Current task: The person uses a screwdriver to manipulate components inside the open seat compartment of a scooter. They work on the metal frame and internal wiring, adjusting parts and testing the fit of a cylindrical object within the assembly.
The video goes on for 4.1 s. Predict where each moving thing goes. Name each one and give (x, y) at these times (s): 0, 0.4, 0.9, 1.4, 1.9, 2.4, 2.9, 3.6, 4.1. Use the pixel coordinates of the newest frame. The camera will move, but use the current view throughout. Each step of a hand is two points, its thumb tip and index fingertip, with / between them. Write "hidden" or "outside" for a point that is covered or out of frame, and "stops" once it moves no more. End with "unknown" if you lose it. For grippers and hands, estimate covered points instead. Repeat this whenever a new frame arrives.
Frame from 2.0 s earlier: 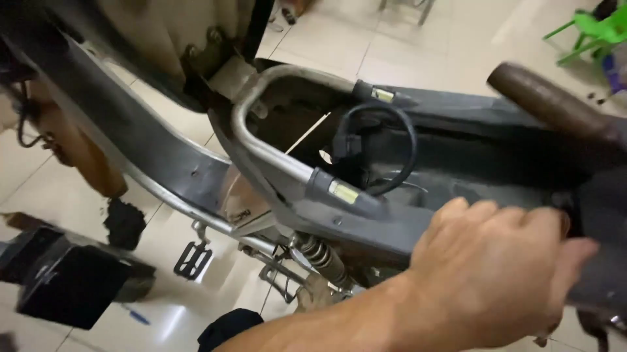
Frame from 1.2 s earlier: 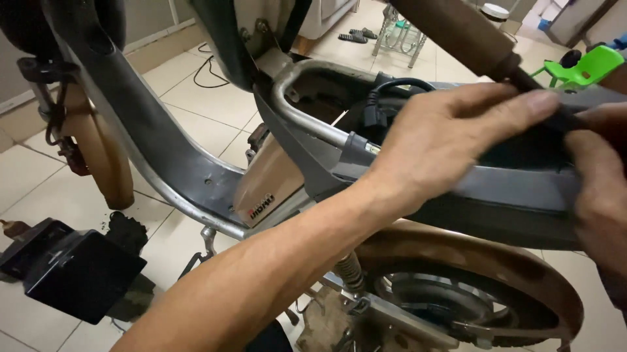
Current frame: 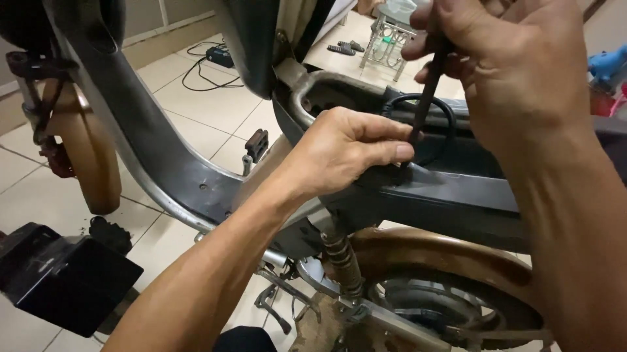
wooden-handled screwdriver: (441, 54) (434, 56) (434, 56) (437, 54) (439, 51) (441, 46) (457, 29) (454, 38) (446, 50)
left hand: (411, 155)/(414, 131) (406, 151)/(411, 136) (410, 152)/(413, 136) (410, 151)/(413, 138) (410, 151)/(413, 140) (410, 150)/(413, 139) (414, 136)/(419, 128) (411, 151)/(414, 146) (408, 159)/(412, 150)
right hand: outside/(431, 8) outside/(438, 3) outside/(429, 11) outside/(432, 10) outside outside outside outside outside

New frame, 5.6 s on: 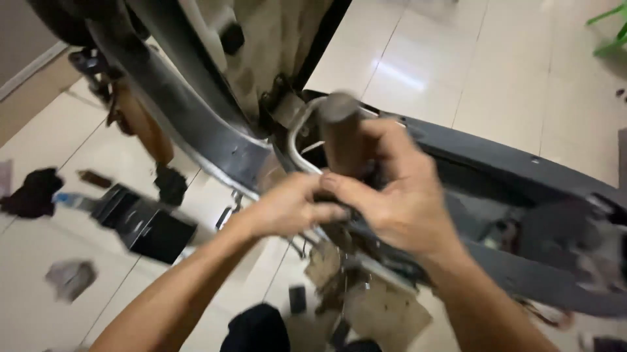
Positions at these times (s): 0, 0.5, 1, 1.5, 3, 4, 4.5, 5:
wooden-handled screwdriver: (343, 147) (292, 196) (298, 193) (308, 195) (309, 197) (321, 163) (324, 168) (327, 164)
left hand: (341, 214)/(344, 207) (278, 217)/(286, 155) (266, 179)/(281, 142) (300, 185)/(312, 148) (309, 183)/(319, 147) (332, 134)/(303, 118) (356, 115)/(305, 118) (369, 124)/(343, 110)
right hand: (330, 187)/(342, 144) (316, 229)/(305, 178) (342, 220)/(329, 203) (341, 215)/(341, 218) (353, 225)/(350, 218) (354, 215)/(353, 211) stops

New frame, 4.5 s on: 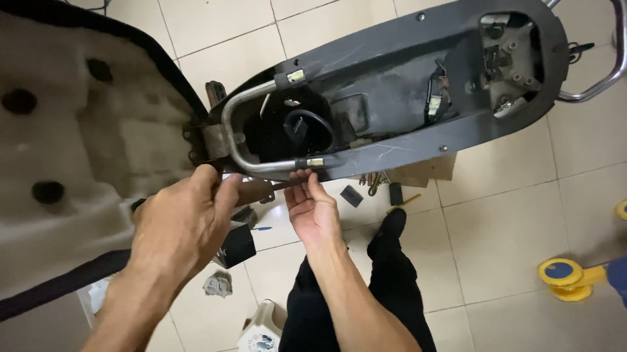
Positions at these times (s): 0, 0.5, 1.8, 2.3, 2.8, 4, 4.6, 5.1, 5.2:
wooden-handled screwdriver: (259, 190) (257, 189) (261, 192) (260, 197) (261, 204) (265, 213) (265, 212) (267, 216) (266, 218)
left hand: (238, 178)/(215, 201) (248, 191)/(229, 175) (248, 200)/(232, 192) (253, 192)/(227, 190) (262, 222)/(243, 204) (263, 238)/(250, 211) (261, 235)/(251, 217) (268, 231)/(253, 219) (268, 231)/(252, 223)
right hand: (312, 174)/(309, 173) (313, 176)/(308, 171) (317, 175)/(311, 171) (316, 177)/(311, 173) (316, 176)/(310, 174) (308, 185)/(303, 183) (308, 179)/(301, 187) (305, 183)/(295, 188) (304, 183)/(294, 191)

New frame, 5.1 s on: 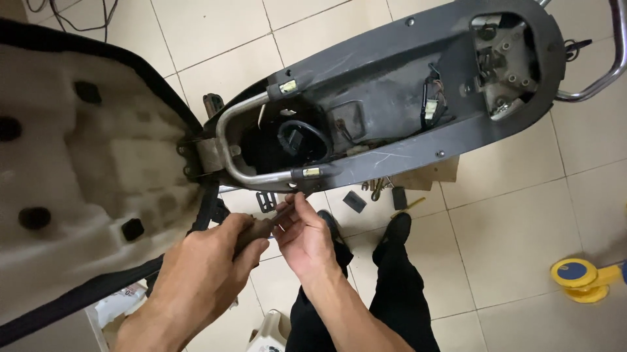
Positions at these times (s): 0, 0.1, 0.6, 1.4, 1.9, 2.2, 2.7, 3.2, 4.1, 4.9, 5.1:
wooden-handled screwdriver: (261, 230) (259, 232) (261, 238) (277, 285) (335, 258) (361, 257) (362, 226) (364, 219) (375, 193) (372, 188) (367, 186)
left hand: (260, 246)/(246, 234) (261, 246)/(245, 238) (267, 251)/(245, 243) (321, 199)/(325, 198) (341, 166)/(347, 172) (357, 193)/(371, 195) (317, 224)/(337, 238) (338, 251)/(333, 244) (363, 223)/(337, 207) (344, 194)/(328, 231) (357, 213)/(331, 202)
right hand: (299, 194)/(289, 199) (299, 194)/(289, 202) (298, 198)/(290, 208) (291, 234)/(286, 233) (330, 232)/(329, 245) (392, 207)/(374, 213) (409, 178)/(393, 181) (416, 171)/(401, 173) (430, 162)/(418, 150) (419, 161)/(412, 156) (417, 156)/(411, 162)

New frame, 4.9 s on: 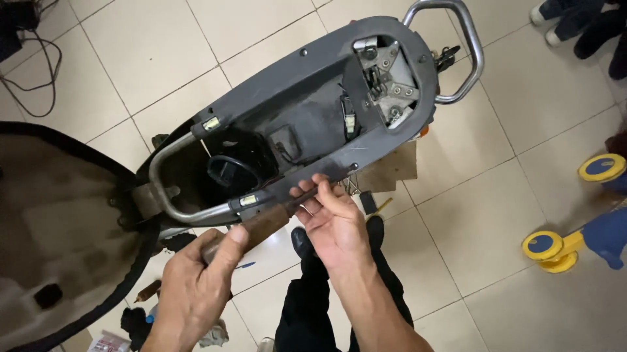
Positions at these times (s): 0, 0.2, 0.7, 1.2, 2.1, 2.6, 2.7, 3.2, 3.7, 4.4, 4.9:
wooden-handled screwdriver: (275, 217) (273, 215) (271, 211) (272, 210) (272, 202) (268, 207) (268, 207) (268, 202) (264, 208) (254, 216) (270, 188)
left hand: (240, 230)/(234, 266) (256, 246)/(239, 237) (257, 232)/(242, 228) (253, 224)/(241, 225) (248, 213)/(240, 213) (248, 217)/(241, 218) (248, 215)/(242, 216) (229, 213)/(218, 199) (233, 221)/(220, 205) outside/(197, 268) outside/(197, 287)
right hand: (322, 182)/(316, 179) (322, 177)/(317, 183) (319, 186)/(318, 180) (317, 189)/(314, 174) (315, 177)/(311, 179) (315, 172)/(310, 181) (318, 181)/(314, 173) (318, 168)/(318, 181) (320, 174)/(312, 175) (331, 167)/(329, 166) (348, 139)/(347, 131)

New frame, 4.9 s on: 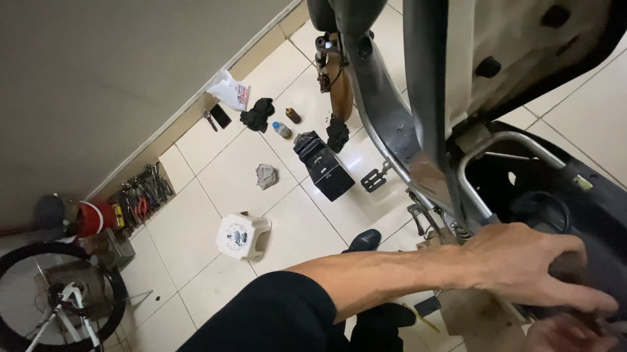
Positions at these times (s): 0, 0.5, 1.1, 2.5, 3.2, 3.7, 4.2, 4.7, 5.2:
wooden-handled screwdriver: (570, 274) (558, 299) (577, 291) (446, 211) (467, 253) (478, 321) outside outside (575, 295)
left hand: (608, 302)/(570, 283) (612, 308)/(557, 293) (608, 298)/(596, 271) outside outside/(620, 351) outside outside (545, 316)/(513, 339) (554, 296)/(525, 295)
right hand: (589, 317)/(605, 318) (611, 334)/(598, 322) outside/(592, 320) (522, 286)/(521, 285) (520, 296)/(532, 290) (538, 335)/(533, 334) outside outside outside

